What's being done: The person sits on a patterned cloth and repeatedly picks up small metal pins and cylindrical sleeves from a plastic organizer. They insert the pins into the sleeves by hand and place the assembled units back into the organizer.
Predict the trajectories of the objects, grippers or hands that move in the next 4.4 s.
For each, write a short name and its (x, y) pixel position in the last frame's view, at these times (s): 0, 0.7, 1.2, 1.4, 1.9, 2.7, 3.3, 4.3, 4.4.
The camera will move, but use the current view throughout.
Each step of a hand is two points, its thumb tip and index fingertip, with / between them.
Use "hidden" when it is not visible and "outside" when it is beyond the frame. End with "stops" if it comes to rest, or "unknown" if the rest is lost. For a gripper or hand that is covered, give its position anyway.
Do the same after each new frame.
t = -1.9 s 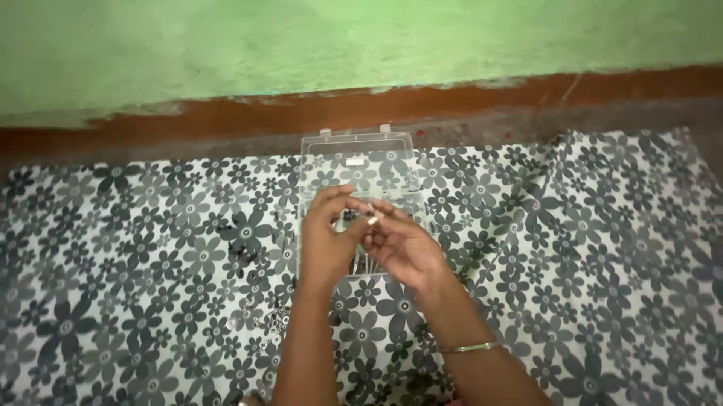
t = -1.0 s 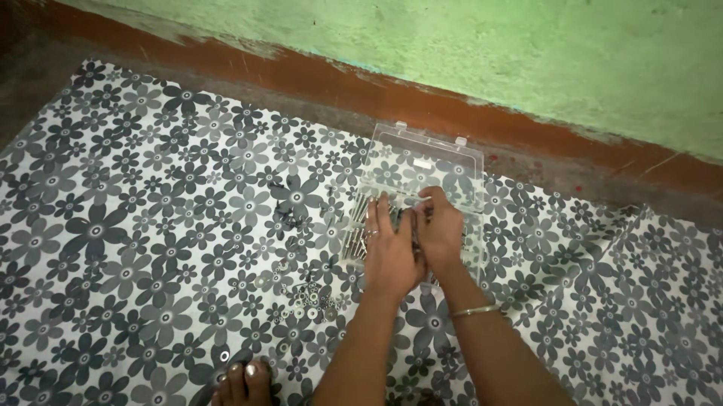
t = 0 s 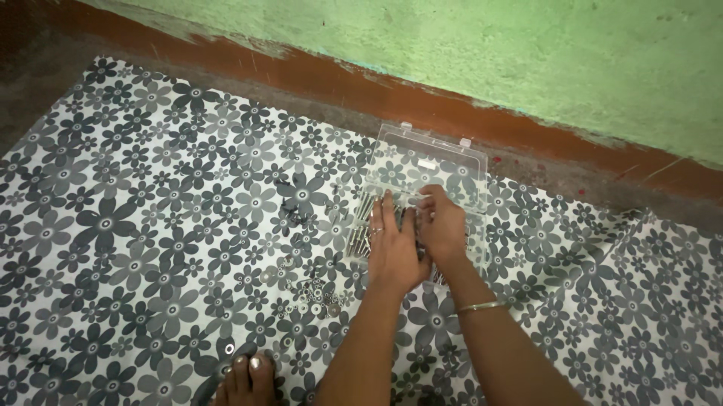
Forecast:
small black metal pin: hidden hidden hidden (300, 213) (374, 213) (479, 240) (487, 237) (475, 232) (477, 233)
small black cylindrical sleeve: hidden hidden hidden (289, 217) (368, 211) (485, 239) (492, 236) (481, 231) (483, 232)
left hand: (424, 255)/(407, 207) (362, 219)/(359, 203) (281, 225)/(282, 209) (288, 226)/(288, 213) (365, 214)/(367, 202) (481, 245)/(492, 231) (486, 242)/(494, 230) (476, 237)/(482, 223) (477, 238)/(483, 225)
right hand: (424, 210)/(423, 193) (386, 199)/(384, 193) (314, 209)/(308, 202) (309, 214)/(297, 210) (382, 216)/(379, 207) (485, 243)/(475, 229) (495, 243)/(484, 230) (479, 238)/(467, 219) (482, 236)/(476, 221)

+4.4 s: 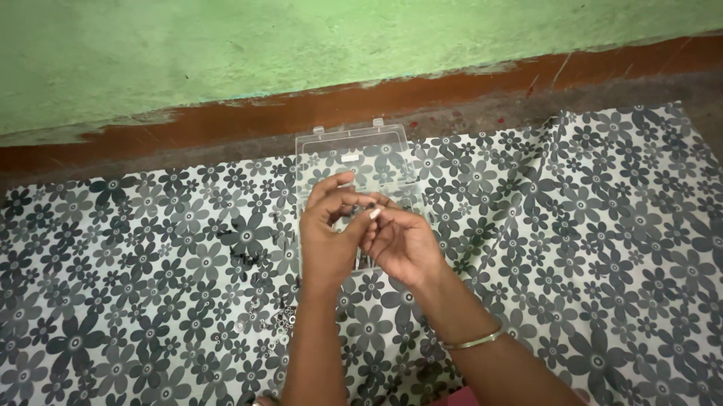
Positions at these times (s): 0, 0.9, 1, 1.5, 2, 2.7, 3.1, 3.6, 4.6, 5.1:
small black metal pin: (376, 206) (378, 208) (378, 204) (375, 204) (375, 206) (376, 208) (374, 210) (370, 208) (351, 207) (342, 209)
small black cylindrical sleeve: (373, 206) (375, 207) (375, 204) (372, 204) (373, 206) (373, 209) (371, 211) (368, 209) (351, 207) (341, 209)
left hand: (370, 213)/(369, 200) (373, 213)/(375, 198) (373, 213)/(372, 195) (369, 212)/(369, 199) (376, 214)/(371, 197) (372, 216)/(370, 206) (376, 214)/(370, 206) (367, 216)/(365, 208) (366, 255)/(328, 210) (365, 253)/(326, 213)
right hand: (381, 208)/(372, 196) (378, 211)/(369, 194) (380, 205)/(372, 191) (380, 208)/(373, 190) (379, 206)/(376, 188) (378, 208)/(370, 191) (377, 209)/(370, 193) (378, 210)/(370, 192) (355, 213)/(352, 198) (347, 214)/(344, 200)

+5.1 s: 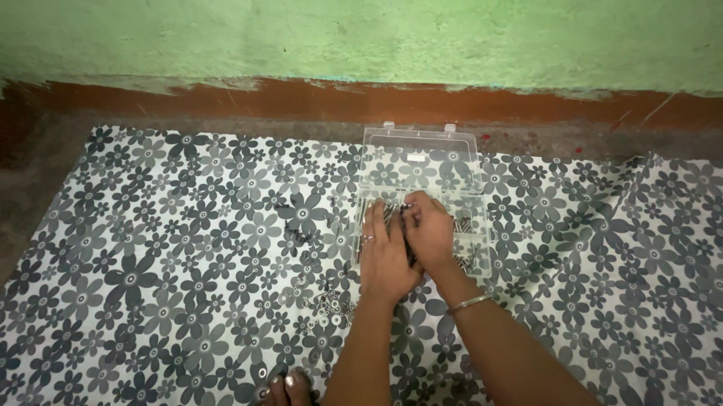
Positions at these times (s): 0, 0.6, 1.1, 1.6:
left hand: (421, 257)/(391, 210) (418, 261)/(388, 211) (341, 232)/(334, 218) (297, 250)/(294, 239)
right hand: (408, 214)/(408, 200) (408, 216)/(407, 203) (357, 213)/(355, 205) (316, 238)/(312, 235)

